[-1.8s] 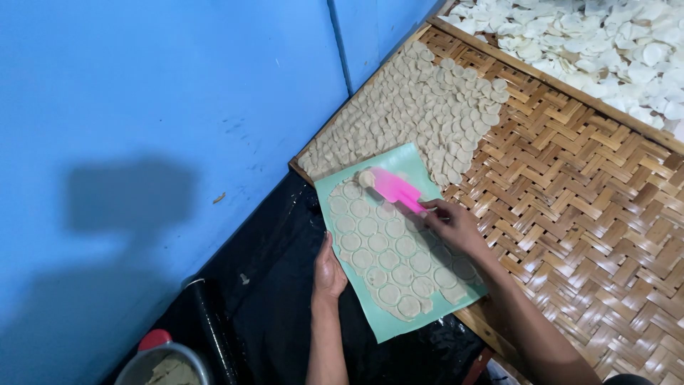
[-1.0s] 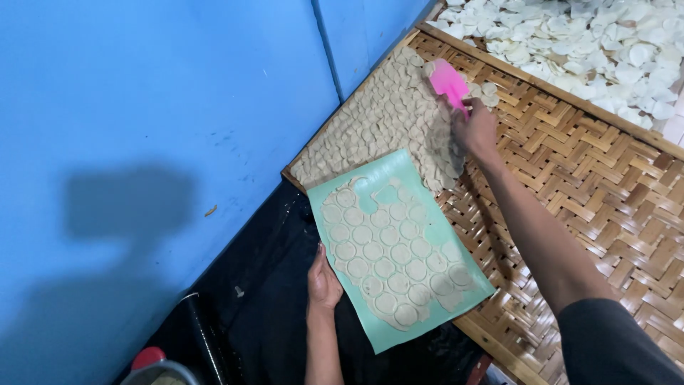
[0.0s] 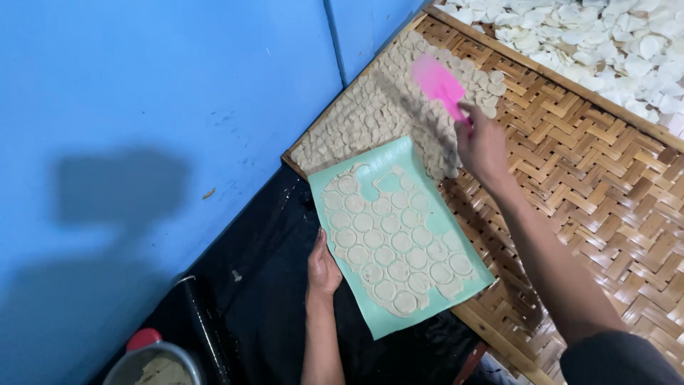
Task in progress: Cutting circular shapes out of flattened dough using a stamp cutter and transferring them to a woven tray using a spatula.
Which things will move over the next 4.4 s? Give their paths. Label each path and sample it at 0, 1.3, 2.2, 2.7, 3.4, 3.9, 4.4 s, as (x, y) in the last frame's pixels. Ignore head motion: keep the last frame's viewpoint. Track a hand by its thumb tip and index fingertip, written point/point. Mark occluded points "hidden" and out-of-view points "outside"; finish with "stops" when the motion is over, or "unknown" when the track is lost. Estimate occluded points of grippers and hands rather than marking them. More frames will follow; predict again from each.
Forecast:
pink spatula: (440, 83) (399, 182) (389, 189) (378, 194) (429, 142) (453, 47) (446, 27)
dough circle: (347, 185) (349, 185) (349, 185) (348, 186) (408, 125) (434, 33) (426, 17)
right hand: (460, 122)/(461, 105) (426, 221)/(421, 201) (418, 225)/(415, 206) (404, 220)/(404, 206) (447, 180)/(447, 172) (467, 80)/(470, 75) (456, 49)/(460, 43)

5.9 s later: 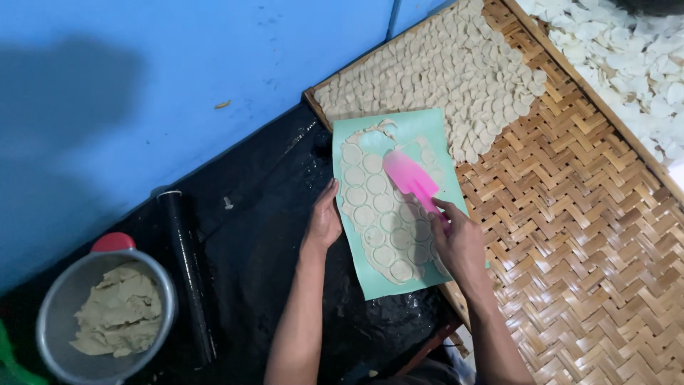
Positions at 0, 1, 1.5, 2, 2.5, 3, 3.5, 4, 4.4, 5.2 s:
pink spatula: (410, 178) (396, 177) (422, 155) (513, 46) (512, 16) (508, 37) (399, 168) (389, 176) (403, 166) (404, 159)
dough circle: (373, 164) (371, 163) (404, 133) (499, 25) (495, 1) hidden hidden hidden hidden hidden
right hand: (432, 216)/(436, 200) (419, 215)/(420, 199) (440, 197)/(438, 187) (510, 83)/(519, 76) (512, 47)/(520, 37) (514, 81)/(517, 66) (420, 208)/(422, 191) (418, 218)/(416, 195) (427, 206)/(426, 189) (427, 203)/(427, 182)

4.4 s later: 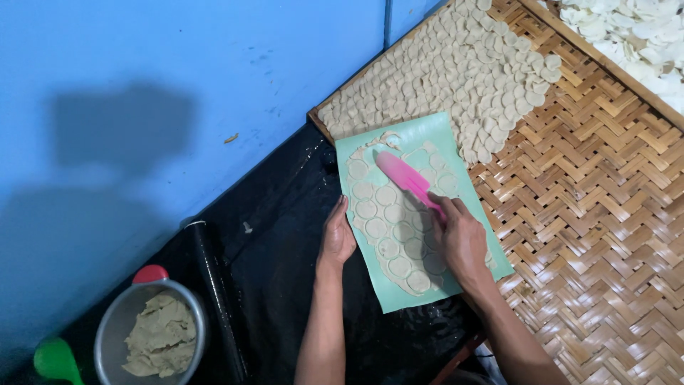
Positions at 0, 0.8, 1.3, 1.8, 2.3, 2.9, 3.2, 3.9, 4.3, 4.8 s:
pink spatula: (404, 176) (404, 170) (392, 180) (389, 181) (407, 166) (426, 149) (433, 159) (499, 70) (520, 19) (531, 17)
dough circle: (358, 169) (359, 169) (359, 170) (361, 168) (379, 147) (396, 131) (407, 141) (483, 48) (499, 1) (507, 5)
right hand: (432, 216)/(431, 197) (432, 212)/(430, 191) (417, 213)/(417, 198) (416, 214)/(416, 199) (434, 205)/(428, 195) (461, 182)/(453, 174) (456, 193)/(453, 187) (508, 107)/(511, 105) (524, 48)/(532, 49) (537, 49)/(548, 37)

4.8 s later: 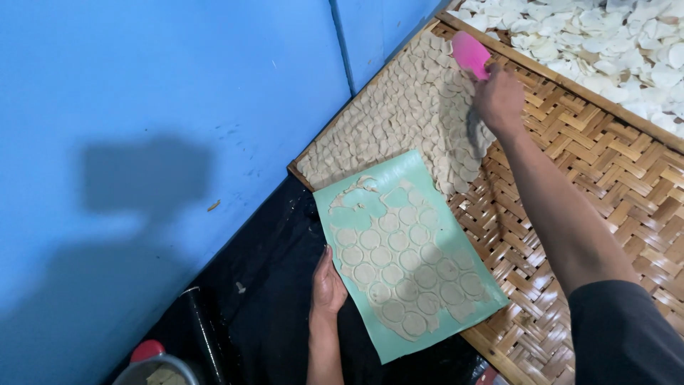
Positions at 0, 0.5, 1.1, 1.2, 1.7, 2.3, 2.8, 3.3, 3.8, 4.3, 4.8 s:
pink spatula: (471, 55) (460, 85) (468, 223) (468, 224) (451, 227) (490, 109) (467, 62) (475, 56) (441, 215) (443, 229) (433, 224)
dough circle: hidden (426, 219) (427, 216) (426, 218) (425, 209) (470, 90) (445, 51) hidden hidden hidden hidden
right hand: (483, 80)/(490, 69) (478, 125)/(481, 110) (492, 258)/(498, 245) (493, 261)/(496, 248) (484, 265)/(484, 253) (504, 144)/(509, 135) (477, 87)/(484, 85) (494, 94)/(493, 75) (467, 253)/(466, 233) (470, 265)/(471, 246) (464, 256)/(463, 241)

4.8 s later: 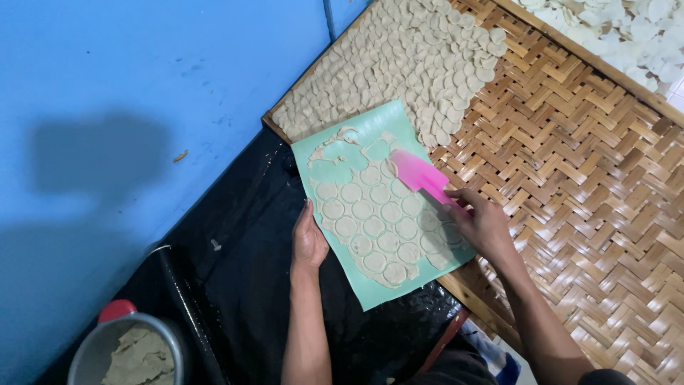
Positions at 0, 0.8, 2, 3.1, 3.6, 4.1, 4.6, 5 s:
pink spatula: (420, 175) (453, 101) outside (451, 165) (428, 158) (423, 152) (464, 53) (472, 11)
dough circle: (391, 167) (432, 80) hidden hidden hidden hidden hidden hidden
dough circle: hidden (400, 150) (402, 151) (399, 150) (400, 149) (398, 133) (448, 30) outside
right hand: (450, 207)/(450, 193) (470, 140)/(469, 134) (497, 43)/(499, 15) (478, 199)/(481, 183) (453, 190)/(455, 177) (452, 186)/(446, 178) (481, 91)/(475, 88) (478, 39)/(478, 41)

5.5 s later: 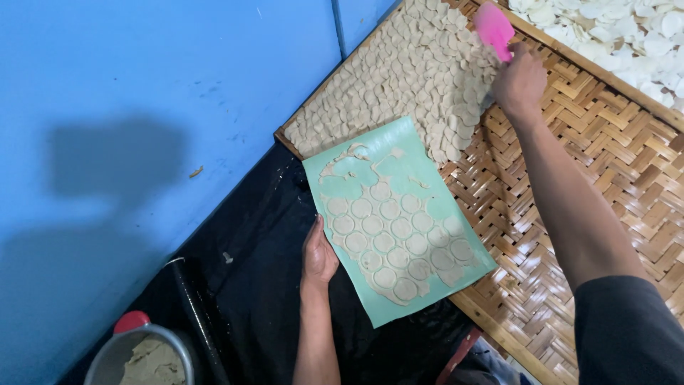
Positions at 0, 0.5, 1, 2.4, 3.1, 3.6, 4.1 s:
pink spatula: (495, 29) (418, 166) (415, 189) (419, 189) (410, 195) (453, 137) (495, 38)
dough circle: (381, 191) (381, 191) (380, 190) (380, 191) (382, 188) (431, 117) (473, 20)
right hand: (506, 64)/(513, 49) (452, 197)/(450, 181) (449, 221)/(446, 204) (453, 216)/(451, 204) (442, 222)/(445, 210) (472, 172)/(474, 165) (504, 69)/(510, 63)

